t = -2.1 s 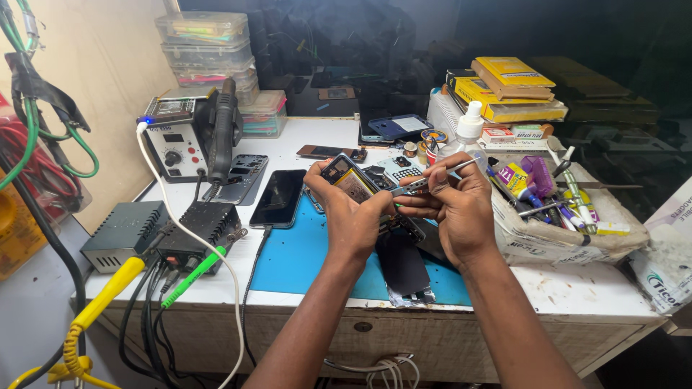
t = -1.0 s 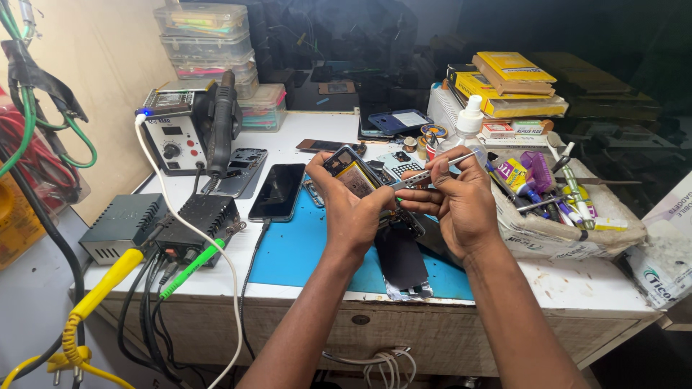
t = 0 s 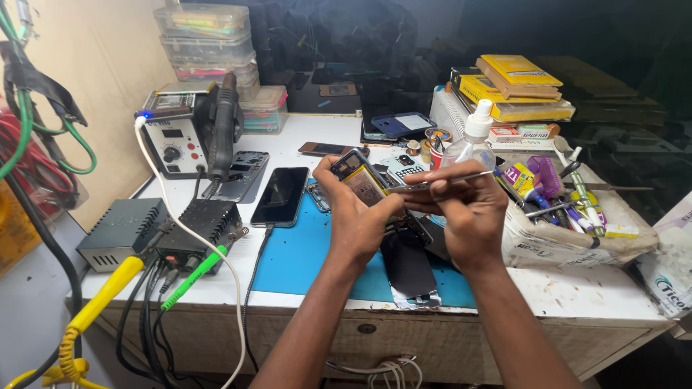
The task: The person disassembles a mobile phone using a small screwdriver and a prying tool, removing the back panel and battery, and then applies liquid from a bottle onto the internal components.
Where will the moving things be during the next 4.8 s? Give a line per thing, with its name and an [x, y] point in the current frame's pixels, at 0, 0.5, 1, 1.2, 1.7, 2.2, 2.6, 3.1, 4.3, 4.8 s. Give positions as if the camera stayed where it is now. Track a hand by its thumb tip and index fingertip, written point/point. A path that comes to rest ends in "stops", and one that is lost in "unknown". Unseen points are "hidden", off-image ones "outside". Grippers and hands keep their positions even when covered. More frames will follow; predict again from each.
opened phone body with foil flap: [376, 194] [375, 195] [372, 196] [374, 195] [366, 199] [361, 204] [360, 201] [364, 202] [370, 207] [373, 209]
yellow-edged phone battery: [365, 187] [364, 188] [360, 191] [361, 190] [353, 195] [348, 200] [342, 197] [349, 202] [354, 206] [353, 207]
thin metal prying tool: [443, 182] [442, 180] [438, 181] [440, 179] [430, 181] [422, 179] [439, 178] [412, 180] [400, 177] [402, 175]
left hand: [396, 198]/[344, 156] [394, 202]/[344, 159] [391, 204]/[341, 160] [397, 208]/[341, 154] [383, 209]/[334, 164] [374, 207]/[330, 172] [370, 199]/[324, 172] [379, 206]/[328, 167] [376, 217]/[337, 169] [374, 219]/[338, 167]
right hand: [435, 182]/[434, 179] [448, 171]/[442, 173] [442, 171]/[437, 172] [442, 172]/[438, 173] [426, 178]/[420, 182] [420, 172]/[413, 180] [442, 172]/[438, 171] [406, 182]/[401, 176] [401, 170]/[396, 173] [403, 168]/[400, 169]

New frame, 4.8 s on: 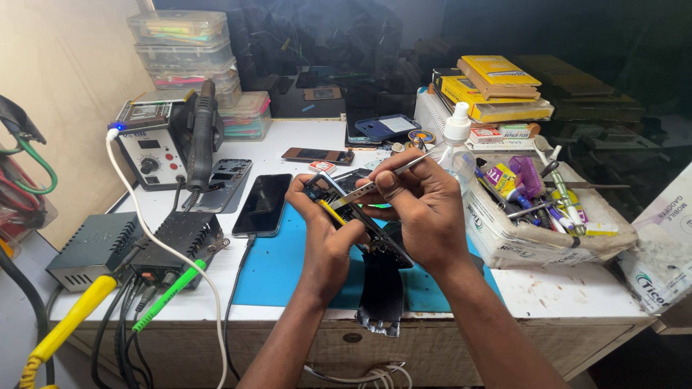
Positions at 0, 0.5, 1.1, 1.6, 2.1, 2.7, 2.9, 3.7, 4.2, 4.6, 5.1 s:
opened phone body with foil flap: [355, 215] [359, 217] [344, 206] [355, 205] [354, 193] [386, 176] [384, 175] [356, 197] [319, 183] [309, 182] [309, 182]
yellow-edged phone battery: [334, 214] [336, 214] [327, 210] [339, 211] [341, 211] [350, 196] [348, 196] [289, 220] [294, 217] [310, 208] [341, 224]
thin metal prying tool: [381, 180] [382, 177] [392, 219] [383, 231] hidden hidden hidden hidden [353, 175] hidden hidden
left hand: [355, 226]/[318, 174] [353, 226]/[323, 177] [348, 210]/[313, 178] [347, 207]/[311, 158] [345, 213]/[318, 153] [335, 197]/[344, 162] [334, 184]/[349, 179] [249, 213]/[289, 198] [271, 211]/[286, 199] [307, 209]/[298, 204] [346, 219]/[336, 213]
right hand: [382, 174]/[379, 174] [382, 164]/[377, 168] [372, 228]/[373, 215] [378, 240]/[378, 218] [380, 234]/[384, 217] [423, 200]/[421, 205] [424, 200]/[419, 209] [390, 195]/[390, 219] [335, 179]/[349, 187] [395, 216]/[381, 192] [389, 205]/[378, 203]

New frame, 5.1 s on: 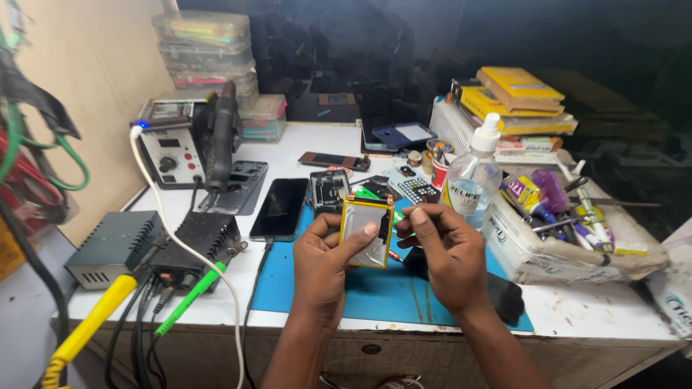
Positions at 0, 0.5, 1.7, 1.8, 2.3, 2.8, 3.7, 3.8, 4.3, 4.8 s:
yellow-edged phone battery: [365, 232] [383, 235] [384, 244] [386, 249] [387, 254] [390, 259] [365, 242] [366, 244] [380, 247] [453, 219]
left hand: [371, 228]/[360, 221] [389, 236]/[379, 221] [387, 237]/[386, 219] [388, 238]/[390, 218] [390, 242]/[396, 224] [394, 248]/[402, 230] [366, 227]/[370, 213] [352, 220]/[372, 216] [371, 233]/[385, 221] [411, 261]/[404, 225]
right hand: [416, 215]/[404, 212] [397, 226]/[407, 215] [412, 227]/[407, 233] [416, 229]/[411, 236] [419, 231]/[406, 237] [416, 230]/[408, 245] [384, 251]/[385, 217] [385, 246]/[385, 218] [392, 234]/[393, 225] [464, 211]/[472, 199]

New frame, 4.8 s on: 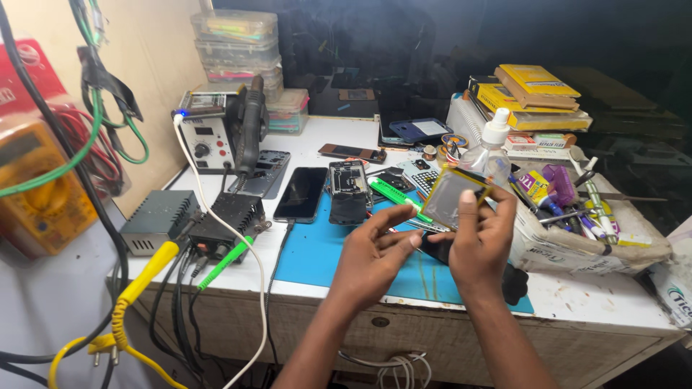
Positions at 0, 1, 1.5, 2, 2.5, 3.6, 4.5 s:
opened phone body with foil flap: [348, 178] [347, 171] [345, 177] [338, 154] [413, 259] [399, 222] [399, 229]
yellow-edged phone battery: [455, 198] [493, 198] [467, 207] [376, 263] [364, 245] stops
left hand: [418, 237]/[413, 206] [366, 200]/[320, 173] [336, 176]/[326, 174] [312, 173]/[324, 159] [357, 255]/[378, 244] [354, 186]/[376, 192] [371, 200]/[375, 192]
right hand: [468, 195]/[477, 185] [467, 201]/[470, 201] [449, 205]/[455, 202] [358, 294]/[367, 240] [448, 181]/[440, 221] [434, 240]/[421, 223] [426, 251]/[418, 233]

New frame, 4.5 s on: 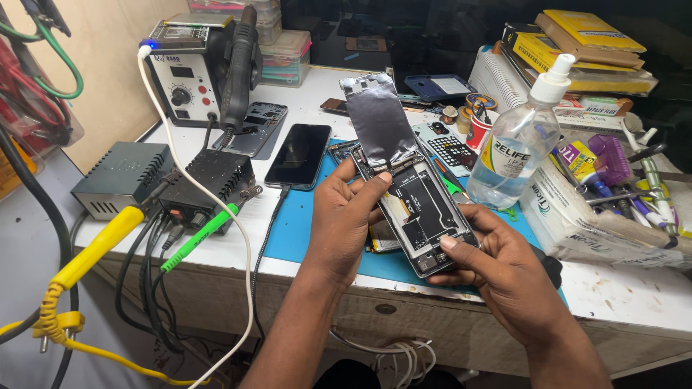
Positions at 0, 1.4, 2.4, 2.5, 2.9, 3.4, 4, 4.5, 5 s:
opened phone body with foil flap: [418, 211] [402, 192] [337, 204] [337, 205] [347, 195] [346, 200] stops
yellow-edged phone battery: [383, 238] [383, 238] [454, 192] [433, 185] [339, 213] [345, 212] stops
left hand: [389, 174]/[393, 163] [388, 176]/[392, 150] [259, 176]/[345, 152] [268, 178]/[347, 157] [286, 179]/[363, 159] [284, 177]/[358, 155] [290, 175]/[357, 153] [292, 177]/[356, 156] [294, 178]/[350, 158]
right hand: [451, 239]/[440, 216] [429, 193]/[426, 166] [442, 233]/[451, 160] [431, 223]/[459, 158] [338, 242]/[352, 180] [339, 242]/[363, 172] [344, 236]/[357, 160] [350, 237]/[353, 159] [341, 237]/[355, 162]

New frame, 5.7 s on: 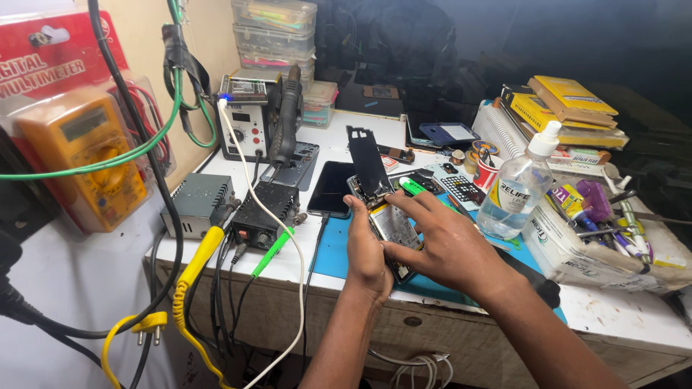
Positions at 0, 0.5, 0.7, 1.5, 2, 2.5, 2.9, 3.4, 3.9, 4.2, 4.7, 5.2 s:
opened phone body with foil flap: [386, 221] [388, 222] [387, 222] [400, 207] [433, 167] [431, 170] [422, 179] [416, 181] stops
yellow-edged phone battery: [394, 226] [396, 228] [394, 227] [409, 216] hidden hidden hidden hidden hidden [425, 179] stops
left hand: [346, 198]/[393, 188] [342, 200]/[391, 188] [343, 199]/[395, 190] [364, 182]/[404, 187] [439, 162]/[433, 160] [436, 161]/[426, 160] [423, 156]/[420, 163] [411, 153]/[410, 167] [409, 154]/[409, 174] stops
right hand: [388, 251]/[389, 196] [386, 251]/[382, 200] [383, 251]/[369, 201] [399, 246]/[399, 190] [432, 207]/[432, 171] [437, 201]/[431, 171] [457, 184]/[444, 172] [440, 198]/[433, 182] [439, 197]/[436, 179] [440, 197]/[434, 183] [439, 202]/[436, 183] [438, 202]/[434, 187]

